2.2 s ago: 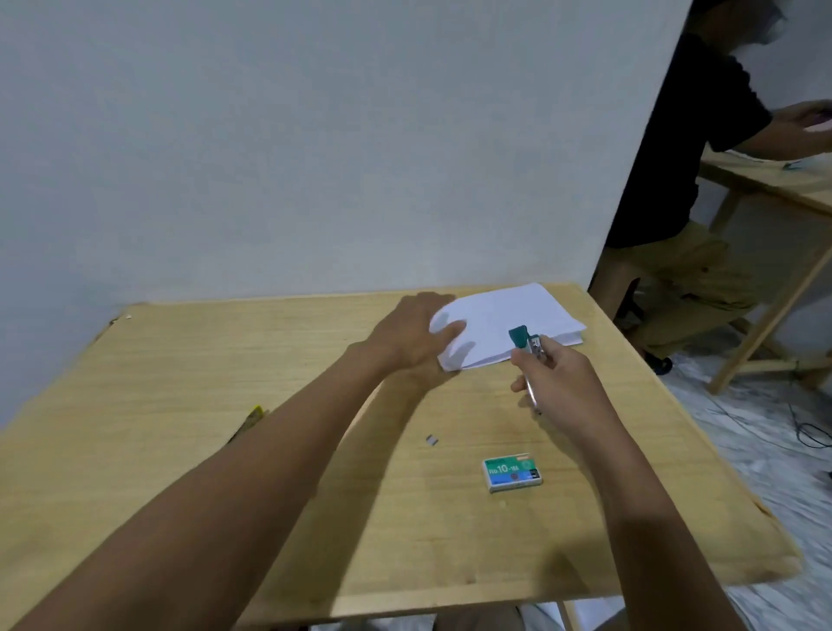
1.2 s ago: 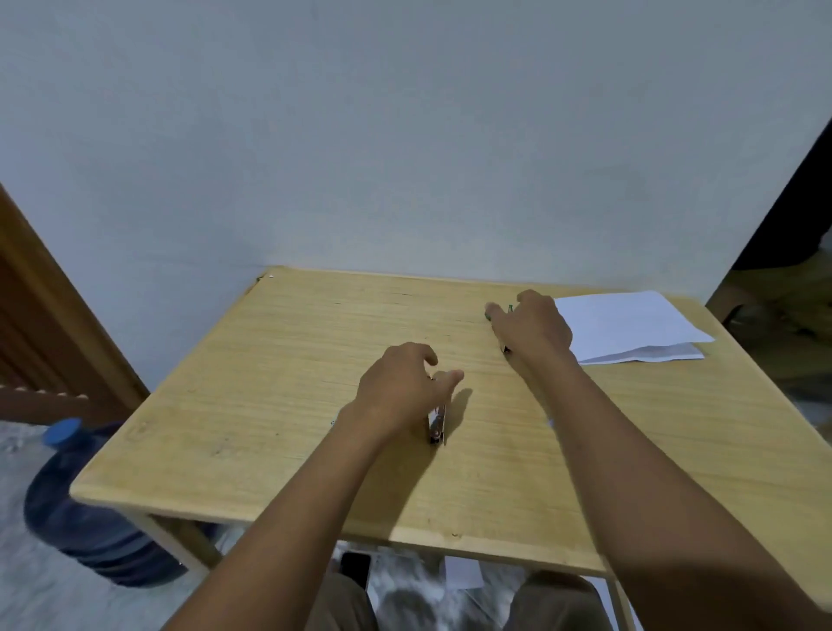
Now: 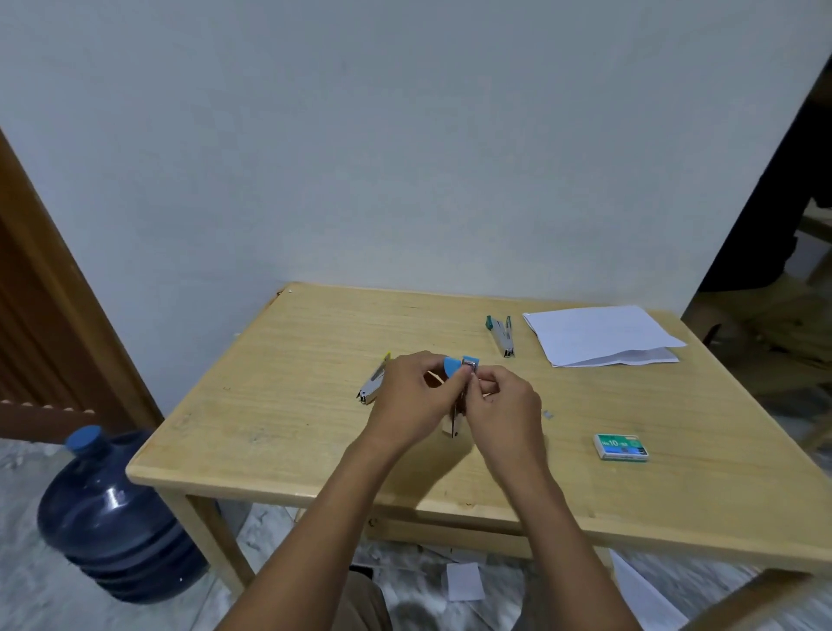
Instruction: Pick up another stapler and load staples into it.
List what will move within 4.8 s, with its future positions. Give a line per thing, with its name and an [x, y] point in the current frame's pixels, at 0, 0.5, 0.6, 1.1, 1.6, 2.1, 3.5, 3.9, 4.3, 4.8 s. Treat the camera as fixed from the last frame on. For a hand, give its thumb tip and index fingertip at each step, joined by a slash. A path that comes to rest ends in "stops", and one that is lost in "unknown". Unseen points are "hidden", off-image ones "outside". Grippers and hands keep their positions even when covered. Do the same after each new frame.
blue-tipped stapler: [458, 388] [477, 392] [479, 406] [447, 427] [448, 422] [453, 430] [451, 422] [456, 426] stops
left hand: [468, 365]/[470, 375] [458, 386]/[468, 389] [439, 362]/[466, 384] [459, 373]/[480, 393] [460, 368]/[478, 401] [458, 374]/[467, 420] [462, 371]/[478, 385] [468, 375]/[480, 396] [470, 378]/[484, 397] [474, 380]/[488, 401]
right hand: [471, 368]/[464, 372] [512, 361]/[504, 367] [511, 358]/[501, 367] [479, 363]/[481, 353] [476, 369]/[466, 351] [474, 390]/[475, 392] [478, 369]/[463, 359] [491, 363]/[475, 354] [491, 362]/[474, 380] [502, 363]/[482, 362]

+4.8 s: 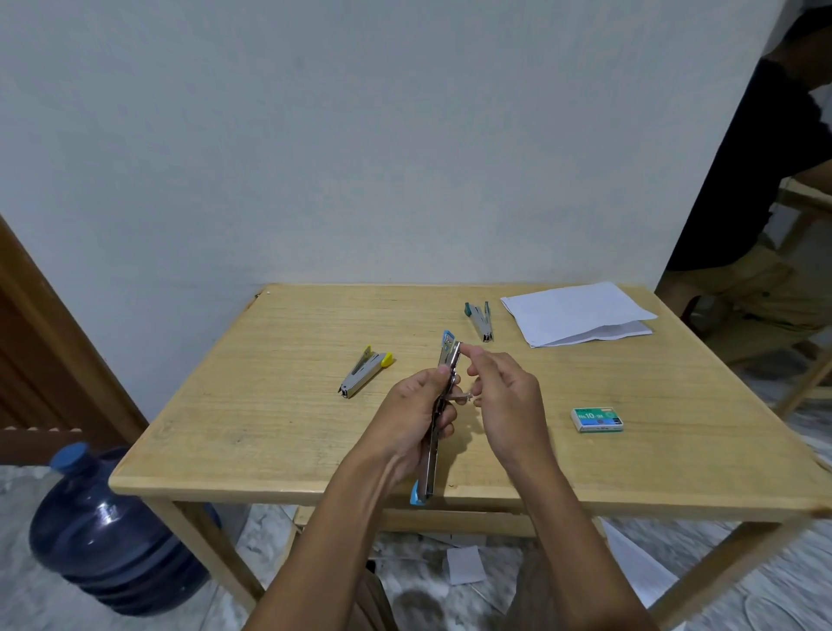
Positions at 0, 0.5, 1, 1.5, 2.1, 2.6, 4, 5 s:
blue-tipped stapler: [437, 415] [441, 416] [436, 419] [440, 408] [435, 397] [431, 390] [414, 402] [439, 428]
left hand: [449, 365]/[463, 384] [455, 366]/[469, 384] [453, 369]/[468, 388] [451, 358]/[468, 374] [444, 355]/[465, 366] [443, 346]/[460, 358] [443, 357]/[430, 390] [459, 380]/[472, 396]
right hand: [473, 346]/[454, 346] [484, 348]/[470, 346] [476, 350]/[472, 353] [472, 340]/[461, 330] [462, 337]/[459, 326] [470, 335]/[476, 321] [472, 386]/[450, 368] [546, 364]/[525, 371]

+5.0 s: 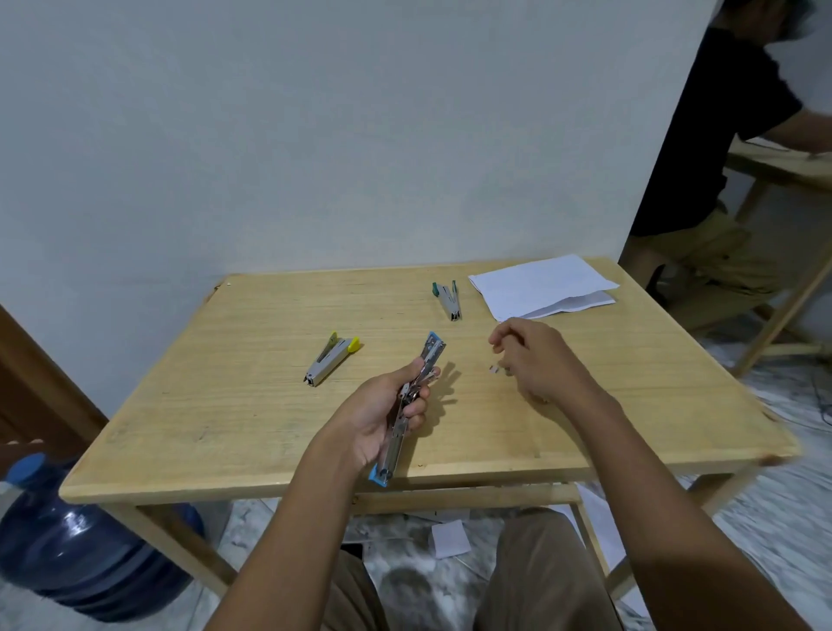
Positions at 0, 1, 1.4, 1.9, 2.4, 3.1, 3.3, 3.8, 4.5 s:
blue-tipped stapler: [404, 409] [426, 415] [425, 416] [445, 383] [431, 400] [431, 400] [431, 400] [431, 400] [423, 418]
short strip of staples: hidden hidden hidden hidden hidden [526, 387] [542, 361] [569, 378] [530, 371]
left hand: [425, 360]/[440, 375] [441, 368]/[438, 394] [438, 371]/[433, 403] [445, 363]/[440, 365] [535, 389]/[527, 372] [527, 395]/[516, 374] [527, 393]/[518, 372] [531, 385]/[535, 399] [448, 383]/[421, 401]
right hand: [511, 339]/[491, 347] [558, 380]/[580, 389] [564, 380]/[585, 370] [540, 389]/[525, 391] [539, 388]/[530, 385] [526, 379]/[527, 388] [546, 356]/[539, 361] [578, 376]/[569, 375] [533, 373]/[528, 366]

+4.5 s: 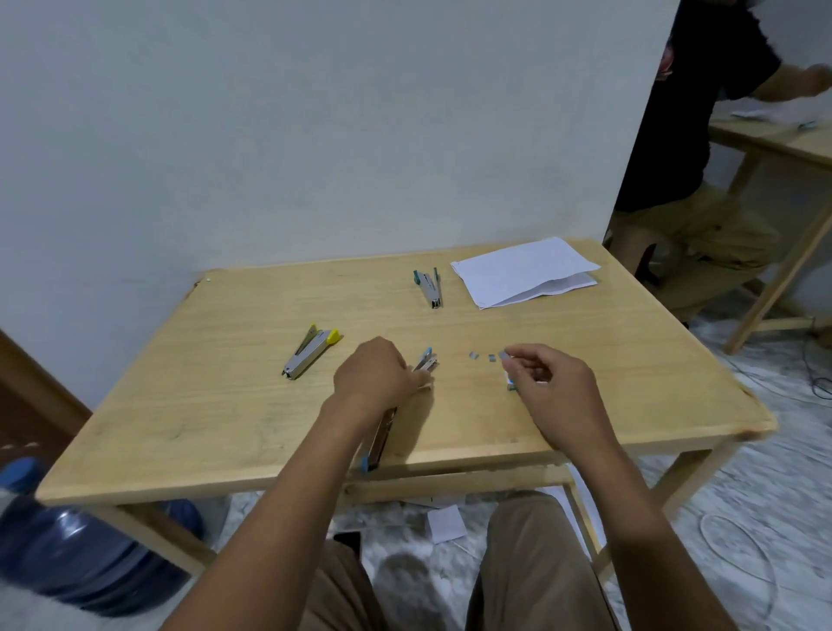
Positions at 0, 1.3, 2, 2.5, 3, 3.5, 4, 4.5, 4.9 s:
blue-tipped stapler: [394, 407] [380, 404] [378, 411] [379, 420] [384, 422] stops
short strip of staples: [503, 355] [406, 365] [407, 369] [409, 372] hidden hidden hidden hidden hidden
left hand: [424, 371]/[398, 390] [401, 354]/[425, 353] [404, 359]/[427, 363] [406, 373]/[429, 376] [402, 377]/[428, 381] [398, 381]/[425, 383] [403, 382]/[430, 383] [404, 377]/[432, 377] [405, 376]/[427, 385]
right hand: [506, 357]/[502, 351] [413, 360]/[398, 357] [416, 360]/[401, 363] [412, 366]/[401, 359] [427, 384]/[407, 377] [425, 378]/[407, 367] [424, 379]/[410, 368] [428, 376]/[415, 364] [417, 381]/[412, 377]

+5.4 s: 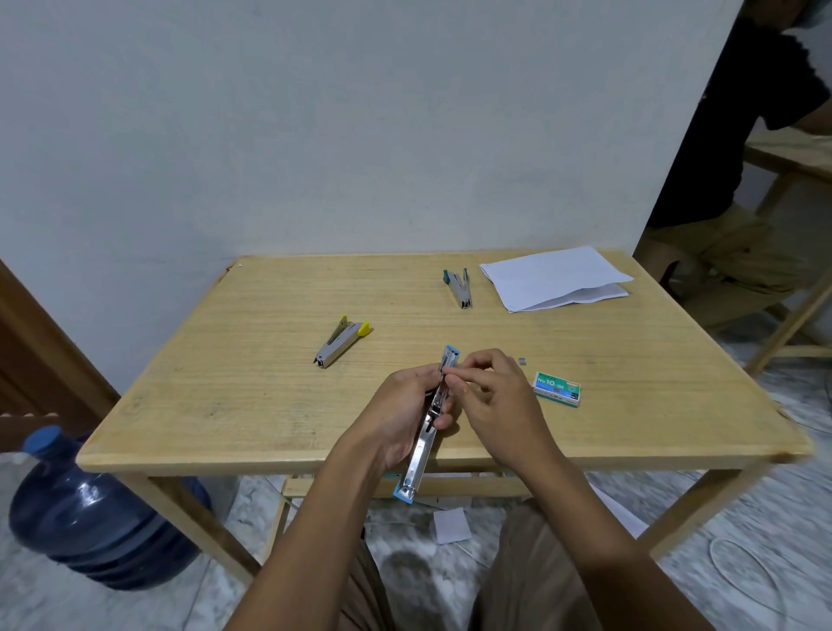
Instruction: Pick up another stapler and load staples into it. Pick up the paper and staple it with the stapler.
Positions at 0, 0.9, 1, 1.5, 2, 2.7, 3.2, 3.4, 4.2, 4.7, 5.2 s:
blue-tipped stapler: [430, 422] [422, 406] [415, 396] [416, 361] [444, 376] [559, 348] [645, 305] [649, 297] [604, 311] [552, 338] [552, 338]
folded white paper: [554, 278] [554, 278] [554, 278] [554, 278] [554, 278] [554, 278] [556, 280] [555, 283] [530, 264] [471, 295] [478, 297]
left hand: [443, 375]/[469, 385] [424, 361]/[444, 359] [413, 352]/[427, 350] [406, 335]/[424, 334] [447, 359]/[471, 365] [481, 302]/[486, 318] [551, 276]/[520, 251] [551, 282]/[518, 257] [483, 231]/[483, 254] [429, 269]/[436, 287] [412, 271]/[385, 293]
right hand: [450, 376]/[442, 367] [455, 367]/[449, 352] [429, 401]/[427, 375] [449, 378]/[442, 355] [461, 322]/[439, 343] [572, 293]/[541, 318] [625, 271]/[633, 320] [631, 266]/[636, 313] [574, 276]/[595, 306] [512, 302]/[540, 332] [514, 303]/[543, 336]

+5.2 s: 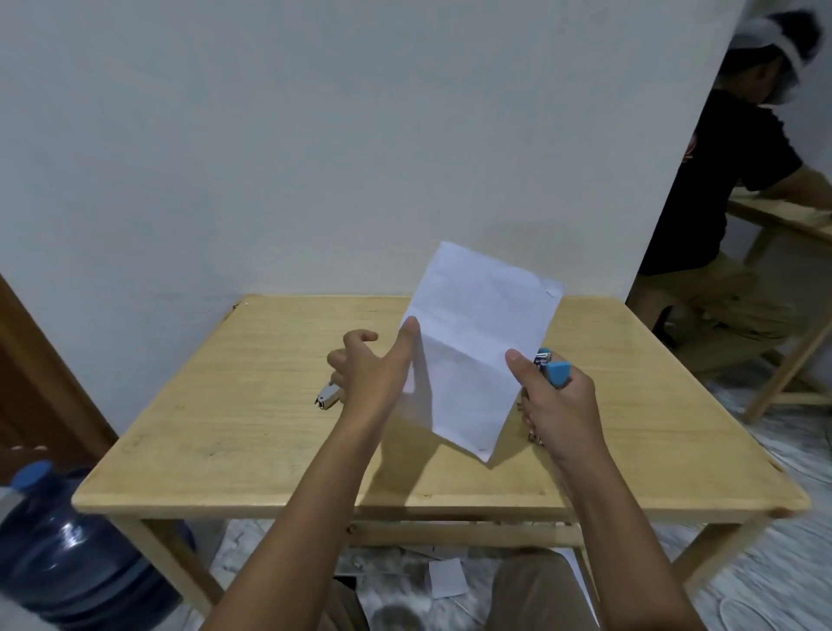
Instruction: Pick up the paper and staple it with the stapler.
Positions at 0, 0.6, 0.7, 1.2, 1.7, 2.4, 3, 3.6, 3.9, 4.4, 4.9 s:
blue-tipped stapler: [546, 388] [499, 400] [514, 397] [515, 405] [509, 407] [482, 445] [477, 443] [472, 450] [472, 451] [468, 449] [480, 443]
folded white paper: [476, 346] [428, 348] [428, 353] [420, 354] [442, 333] [451, 331] [455, 338] [454, 344] [458, 345] stops
left hand: [413, 318]/[386, 338] [410, 351]/[419, 344] [407, 352]/[417, 346] [425, 366]/[430, 357] [452, 383]/[460, 399] [436, 381]/[433, 405] [433, 386]/[421, 412] [437, 394]/[433, 418] [442, 392]/[439, 410] [436, 385]/[436, 408] [410, 360]/[405, 384]
right hand: [510, 352]/[538, 385] [462, 379]/[478, 406] [476, 373]/[480, 383] [478, 381]/[480, 389] [475, 371]/[488, 393] [462, 404]/[446, 424] [461, 399]/[439, 424] [458, 410]/[439, 422] [457, 407]/[441, 426] [447, 404]/[436, 424] [464, 386]/[452, 420]

